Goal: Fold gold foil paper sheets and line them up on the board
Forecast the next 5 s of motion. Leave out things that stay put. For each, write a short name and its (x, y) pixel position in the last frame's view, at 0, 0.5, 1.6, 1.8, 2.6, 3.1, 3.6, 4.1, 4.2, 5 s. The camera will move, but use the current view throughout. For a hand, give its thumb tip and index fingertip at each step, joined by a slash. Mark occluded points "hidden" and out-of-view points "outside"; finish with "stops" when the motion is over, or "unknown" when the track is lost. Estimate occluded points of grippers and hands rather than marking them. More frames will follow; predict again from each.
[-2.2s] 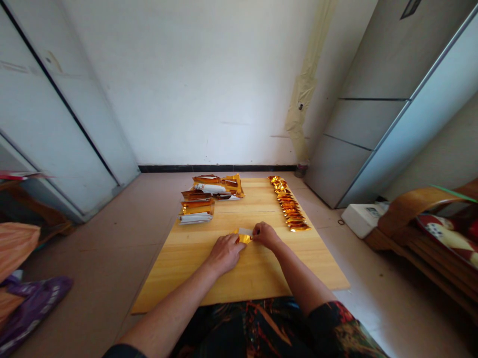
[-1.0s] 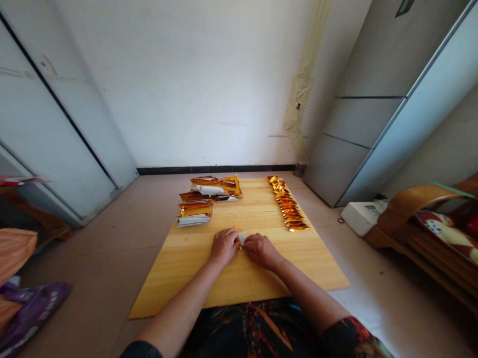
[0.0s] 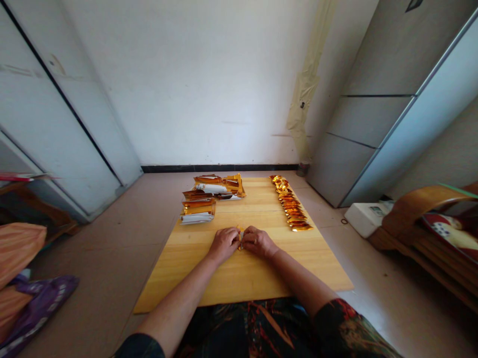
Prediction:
right hand: (242, 245)/(241, 247) (245, 247)/(241, 248) (242, 241)/(242, 243) (242, 246)/(241, 246) (244, 241)/(245, 243) (242, 240)/(244, 241) (242, 242)/(243, 241) (249, 241)/(245, 237) stops

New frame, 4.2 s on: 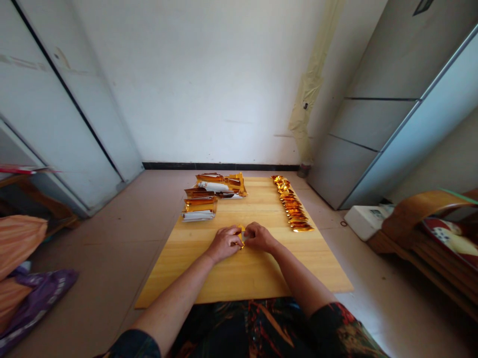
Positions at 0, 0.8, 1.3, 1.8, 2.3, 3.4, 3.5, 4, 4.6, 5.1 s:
right hand: (249, 242)/(246, 237) (251, 239)/(246, 235) (240, 244)/(243, 235) (239, 243)/(243, 235) (246, 242)/(245, 239) (247, 242)/(250, 245) (248, 240)/(251, 243) (245, 239)/(246, 242) (248, 233)/(248, 236) (254, 231)/(252, 232)

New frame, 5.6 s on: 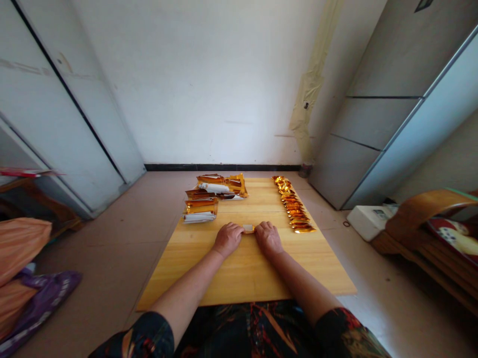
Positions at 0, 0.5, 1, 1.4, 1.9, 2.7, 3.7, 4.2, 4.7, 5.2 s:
left hand: (240, 233)/(245, 234) (238, 229)/(242, 225) (240, 225)/(242, 224) (240, 225)/(242, 224) (239, 225)/(241, 224) (239, 226)/(241, 224) (245, 229)/(249, 232) (243, 231)/(247, 233) (244, 229)/(244, 232) (243, 228)/(243, 231)
right hand: (257, 231)/(256, 233) (257, 229)/(257, 230) (258, 227)/(258, 228) (256, 226)/(258, 225) (255, 226)/(258, 224) (257, 226)/(258, 223) (257, 227)/(257, 223) (258, 228)/(252, 229) stops

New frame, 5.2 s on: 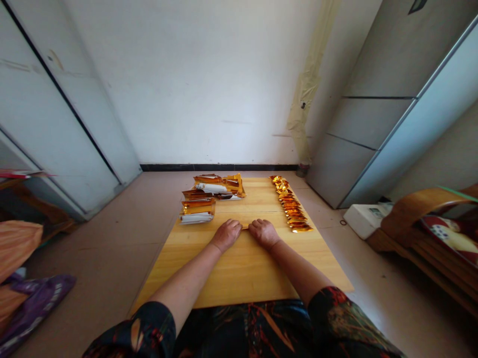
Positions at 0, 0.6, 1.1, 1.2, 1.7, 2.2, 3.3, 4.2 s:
left hand: (240, 228)/(240, 231) (239, 227)/(237, 233) (239, 228)/(237, 233) (240, 229)/(238, 232) (242, 231)/(241, 232) (244, 232)/(244, 234) (238, 235)/(245, 235) (225, 237)/(239, 233)
right hand: (251, 230)/(251, 231) (251, 228)/(253, 232) (251, 228)/(252, 231) (251, 228)/(252, 231) (253, 231)/(253, 231) (257, 234)/(252, 231) (249, 228)/(247, 228) (241, 232)/(247, 227)

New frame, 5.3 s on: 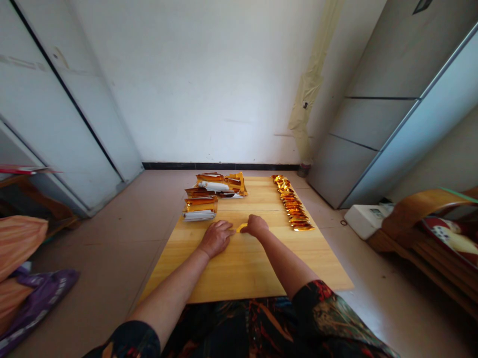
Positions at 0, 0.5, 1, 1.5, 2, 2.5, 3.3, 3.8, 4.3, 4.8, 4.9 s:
right hand: (240, 233)/(248, 222) (246, 233)/(249, 226) (251, 232)/(250, 227) (256, 232)/(254, 227) (262, 233)/(260, 227) (245, 230)/(253, 224) (258, 219)/(255, 213) (242, 222)/(238, 220) (239, 231)/(240, 227) (242, 233)/(241, 228) (247, 232)/(243, 226)

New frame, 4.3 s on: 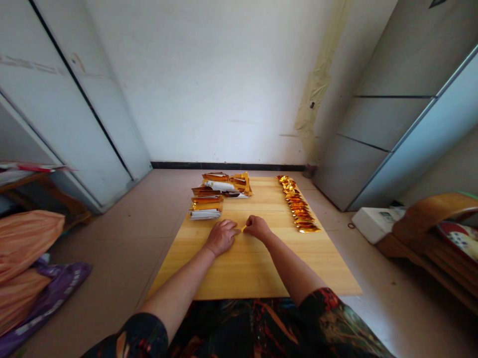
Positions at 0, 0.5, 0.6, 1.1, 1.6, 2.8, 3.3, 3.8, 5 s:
gold foil paper sheet: (243, 229) (244, 228) (245, 228) (248, 227) (246, 219) (247, 223) stops
left hand: (232, 235)/(242, 232) (232, 234)/(241, 232) (232, 234)/(241, 232) (232, 234)/(241, 232) (248, 221)/(246, 218) (250, 230)/(251, 219) (251, 231)/(249, 219) (250, 229)/(250, 233) (251, 232)/(250, 235)
right hand: (246, 231)/(246, 227) (248, 232)/(247, 227) (253, 232)/(249, 226) (258, 230)/(254, 229) (256, 222)/(252, 219) (250, 232)/(247, 226) (253, 230)/(252, 234) (256, 227)/(254, 233) (258, 227)/(257, 231)

